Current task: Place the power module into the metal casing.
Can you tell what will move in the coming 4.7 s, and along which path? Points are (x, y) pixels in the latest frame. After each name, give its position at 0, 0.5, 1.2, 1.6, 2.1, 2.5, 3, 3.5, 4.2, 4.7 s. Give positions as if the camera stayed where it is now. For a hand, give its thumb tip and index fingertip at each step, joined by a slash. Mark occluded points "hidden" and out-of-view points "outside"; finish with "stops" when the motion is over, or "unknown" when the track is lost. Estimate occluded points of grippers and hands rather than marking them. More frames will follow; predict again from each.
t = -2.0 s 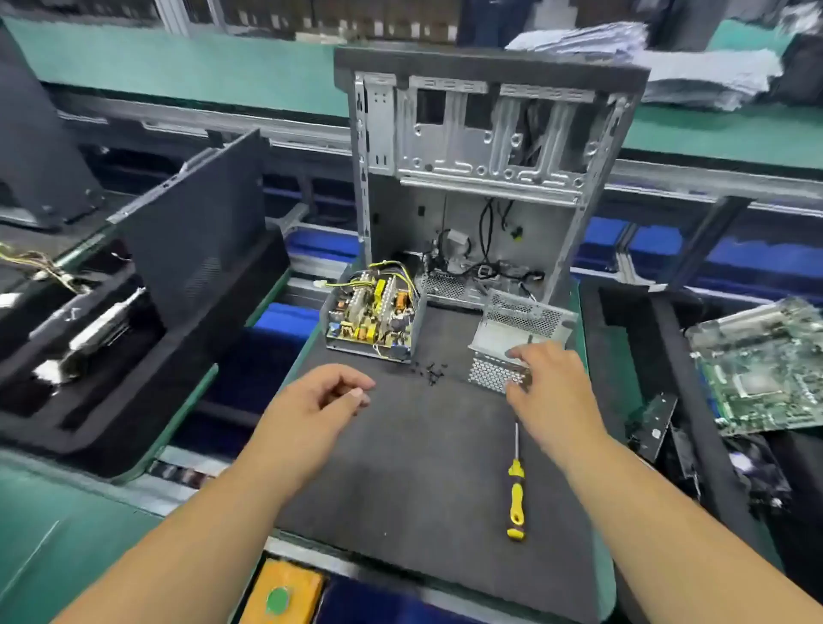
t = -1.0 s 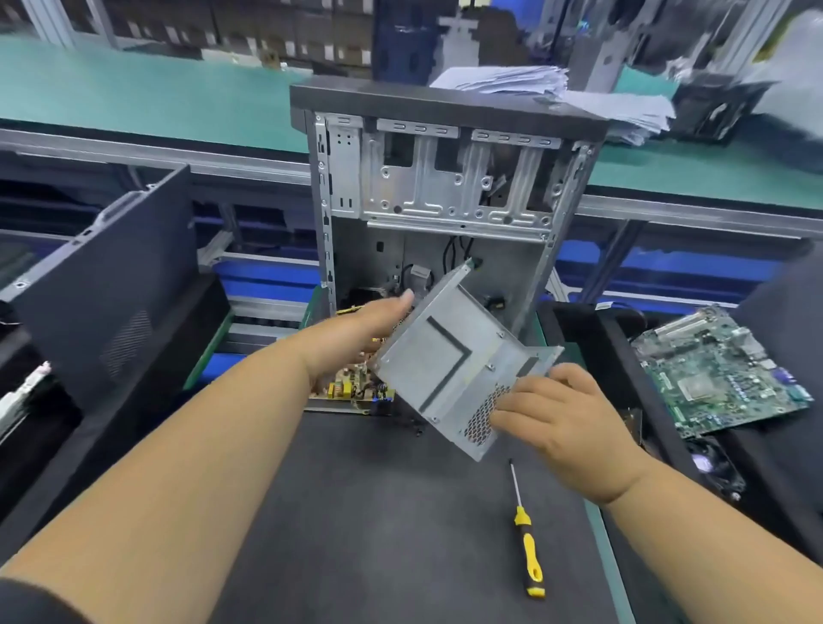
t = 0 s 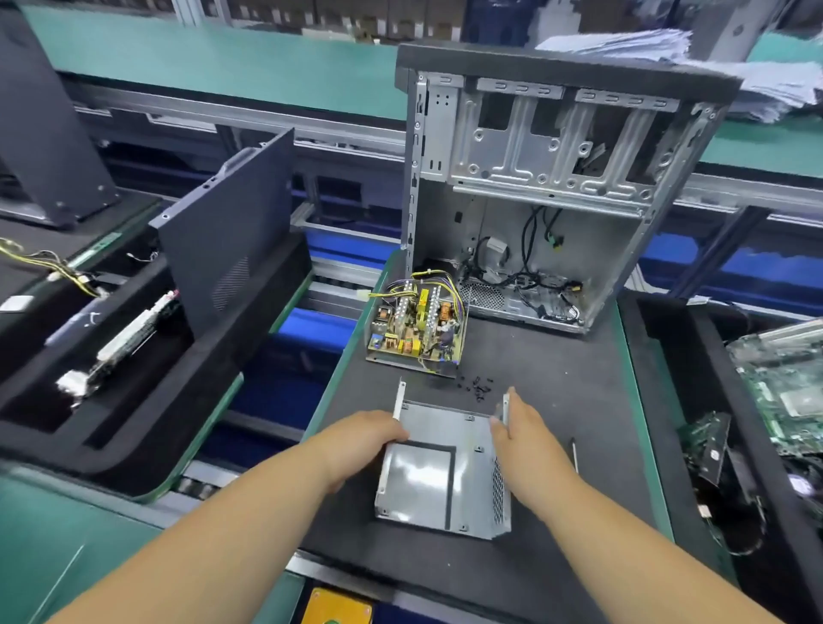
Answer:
power module circuit board with wires: (417, 324) (417, 324) (408, 327) (423, 302) (432, 269) (454, 267) (441, 390) (434, 449) (456, 448) (484, 460)
left hand: (408, 431)/(410, 440) (399, 378)/(392, 372) (294, 312)/(307, 303) (300, 308)/(317, 299) (335, 301)/(349, 296) (368, 265)/(401, 298) (391, 228)/(397, 240) (392, 305)/(400, 295) (420, 314)/(435, 392) (442, 332)/(448, 388)
right hand: (493, 414)/(509, 383) (477, 369)/(505, 351) (387, 309)/(432, 278) (421, 274)/(456, 269) (446, 251)/(452, 247) (472, 263)/(473, 224) (456, 386)/(434, 315) (443, 449)/(414, 385) (472, 452)/(443, 391) (502, 465)/(467, 403)

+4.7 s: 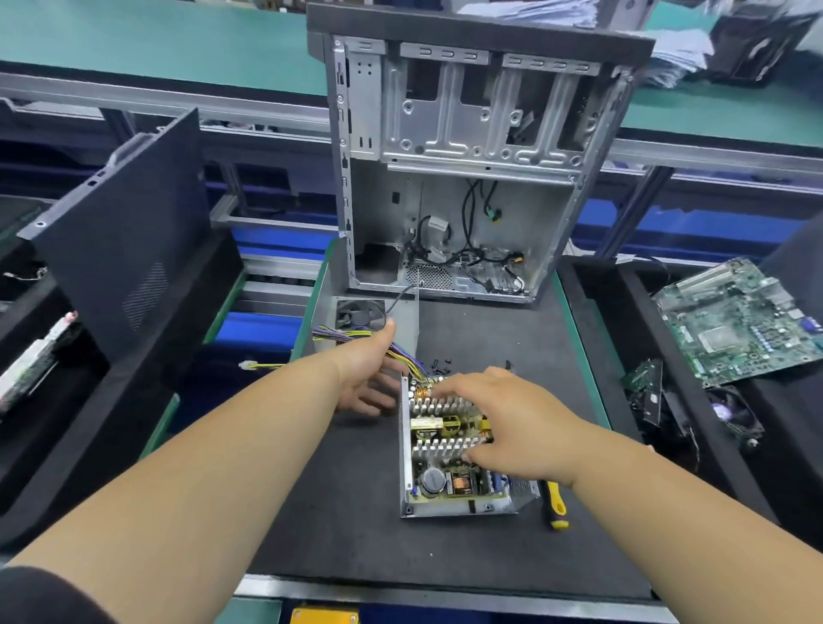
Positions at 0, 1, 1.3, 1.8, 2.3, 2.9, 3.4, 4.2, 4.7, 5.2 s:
power module circuit board with wires: (453, 444) (446, 448) (444, 451) (444, 451) (444, 450) (445, 451) (443, 455) (446, 457) (450, 461) (451, 466)
left hand: (395, 319)/(408, 376) (432, 381)/(437, 383) (429, 382)/(435, 382) (439, 385)/(433, 384) (441, 385)/(432, 387) (426, 383)/(432, 394) (423, 373)/(428, 395) (421, 363)/(415, 367) (471, 421)/(460, 384) (464, 462)/(455, 430)
right hand: (472, 446)/(430, 391) (500, 375)/(494, 341) (481, 376)/(473, 373) (445, 412)/(437, 387) (452, 463)/(430, 405) (450, 465)/(432, 406) (448, 471)/(431, 411) (449, 469)/(430, 408) (547, 434)/(559, 424) (473, 472)/(473, 454)

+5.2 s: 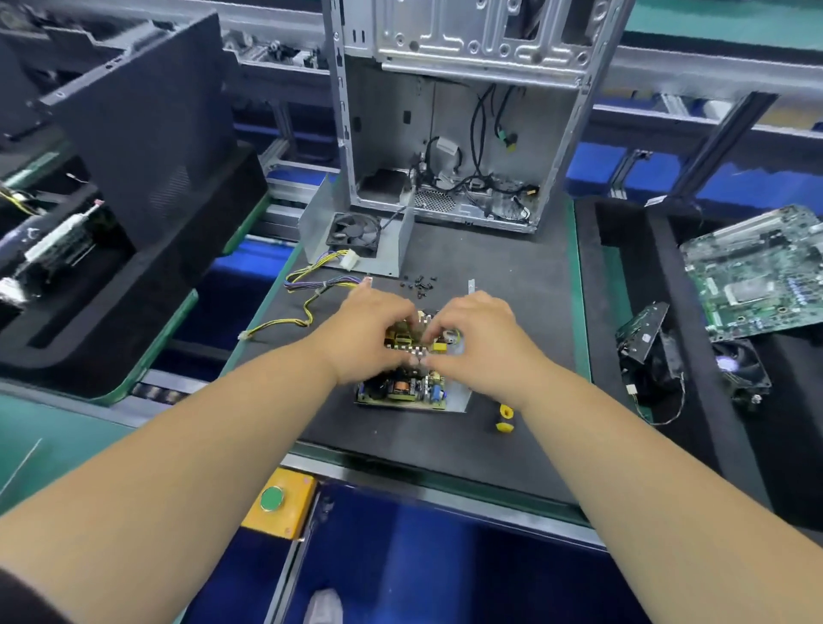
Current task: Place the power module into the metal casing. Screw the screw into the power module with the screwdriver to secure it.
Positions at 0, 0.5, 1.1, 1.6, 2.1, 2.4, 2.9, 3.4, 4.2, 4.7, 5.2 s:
yellow and black screwdriver: (505, 416) (505, 416) (505, 416) (505, 416) (520, 384) (557, 314) (472, 213) (427, 210) (462, 153) (561, 121) (706, 150)
small black screw: hidden hidden hidden hidden hidden hidden hidden hidden (414, 199) (473, 185) (554, 198)
left hand: (416, 355)/(414, 327) (417, 354)/(406, 341) (420, 353)/(407, 340) (416, 355)/(409, 335) (445, 303)/(449, 279) (436, 279)/(439, 254) (371, 223)/(378, 210) (366, 225)/(374, 215) (376, 210)/(388, 207) (466, 193)/(469, 194) (533, 208)/(538, 201)
right hand: (416, 357)/(422, 344) (400, 356)/(413, 343) (406, 351)/(413, 340) (436, 326)/(440, 311) (513, 379)/(526, 370) (548, 314)/(548, 312) (478, 227)/(484, 228) (439, 225)/(441, 218) (488, 171)/(486, 170) (578, 143)/(579, 146) (698, 173)/(697, 178)

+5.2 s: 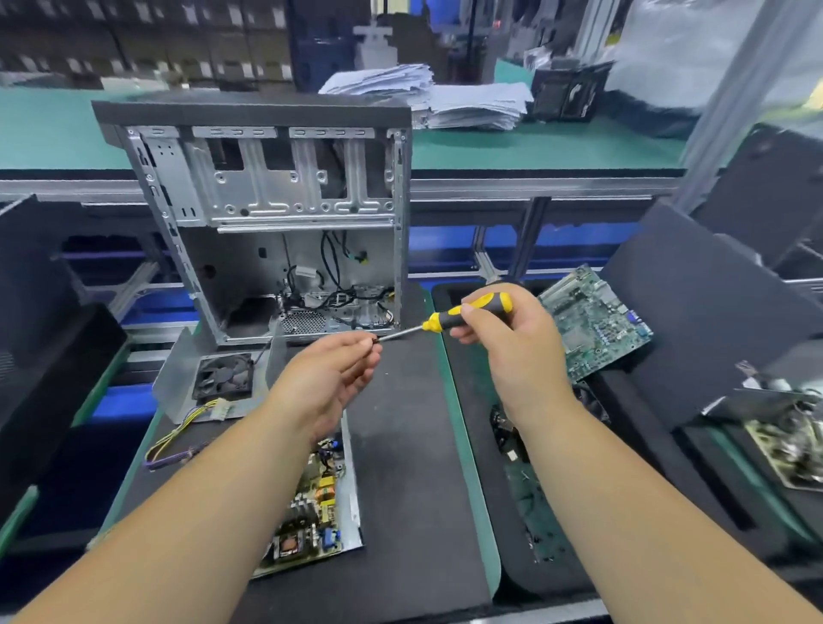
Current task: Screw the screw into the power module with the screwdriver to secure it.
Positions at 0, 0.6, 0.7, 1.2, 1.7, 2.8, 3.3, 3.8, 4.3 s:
power module circuit board with wires: (306, 508) (306, 508) (306, 508) (306, 508) (294, 508) (292, 498) (303, 501) stops
yellow and black screwdriver: (447, 319) (602, 418) (591, 433) (413, 482) (315, 561) (300, 585) (300, 577) (296, 571) (289, 573)
small black screw: (377, 340) (461, 410) (451, 426) (329, 466) (300, 548) (308, 577) stops
left hand: (369, 343)/(371, 337) (443, 414)/(462, 413) (434, 430)/(450, 427) (320, 468)/(332, 447) (293, 555)/(302, 507) (301, 543)/(314, 519) (308, 516)/(302, 453) stops
right hand: (468, 310)/(467, 316) (574, 359)/(582, 366) (564, 366)/(569, 380) (451, 409)/(452, 413) (383, 475)/(391, 477) (344, 520)/(354, 514) (350, 518)/(359, 513) (349, 518)/(357, 511) (342, 520)/(349, 511)

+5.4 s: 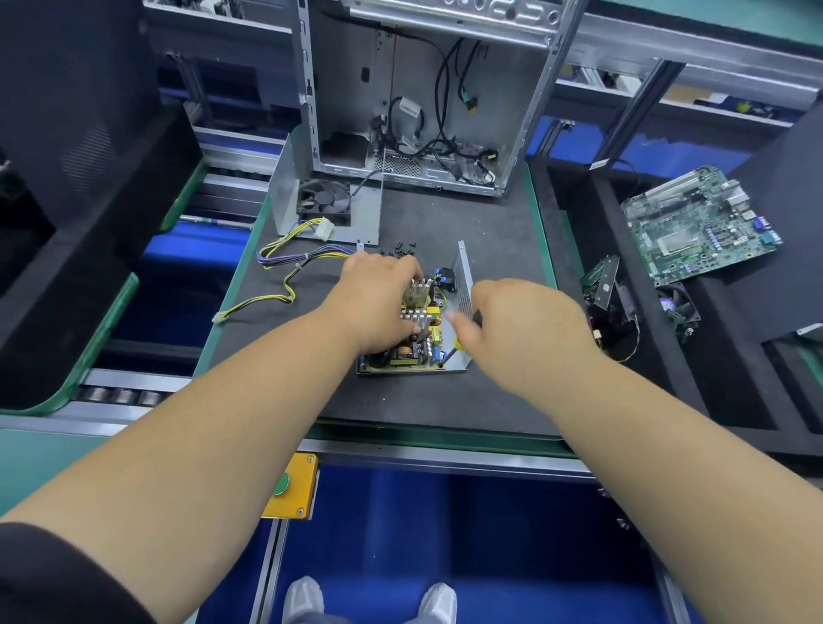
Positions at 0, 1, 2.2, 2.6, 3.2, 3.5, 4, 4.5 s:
yellow and black screwdriver: (463, 341) (468, 340) (469, 337) (472, 340) (479, 339) (474, 331) (483, 340) (531, 279)
small black screw: (441, 364) (441, 366) (440, 369) (442, 368) (445, 371) (443, 371) (445, 364) (435, 288)
left hand: (423, 325)/(417, 274) (423, 324)/(415, 275) (423, 326)/(416, 274) (423, 337)/(429, 277) (416, 339)/(422, 302) (413, 338)/(420, 303) (413, 331)/(421, 300) (402, 281)/(427, 290)
right hand: (452, 308)/(486, 322) (461, 310)/(488, 303) (462, 308)/(480, 312) (470, 311)/(490, 311) (461, 314)/(482, 298) (456, 321)/(471, 318) (491, 318)/(491, 307) (563, 249)/(570, 244)

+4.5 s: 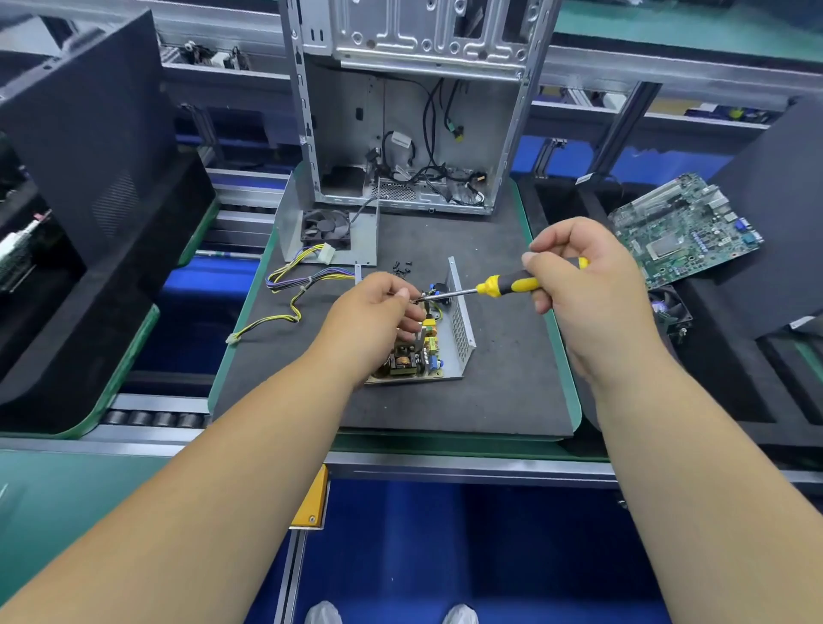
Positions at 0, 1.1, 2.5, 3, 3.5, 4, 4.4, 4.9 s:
yellow and black screwdriver: (504, 284) (507, 231) (477, 324) (469, 325) (465, 327) (457, 342) (453, 335) (453, 336)
small black screw: (422, 299) (426, 246) (444, 354) (440, 355) (438, 357) (436, 360) stops
left hand: (395, 295)/(417, 302) (419, 251)/(425, 246) (422, 328)/(418, 321) stops
right hand: (530, 257)/(535, 251) (521, 220)/(533, 220) (472, 325)/(488, 318) (465, 328)/(478, 321) (458, 334)/(468, 321) (446, 316)/(471, 315) (448, 305)/(462, 301) (445, 308)/(446, 278)

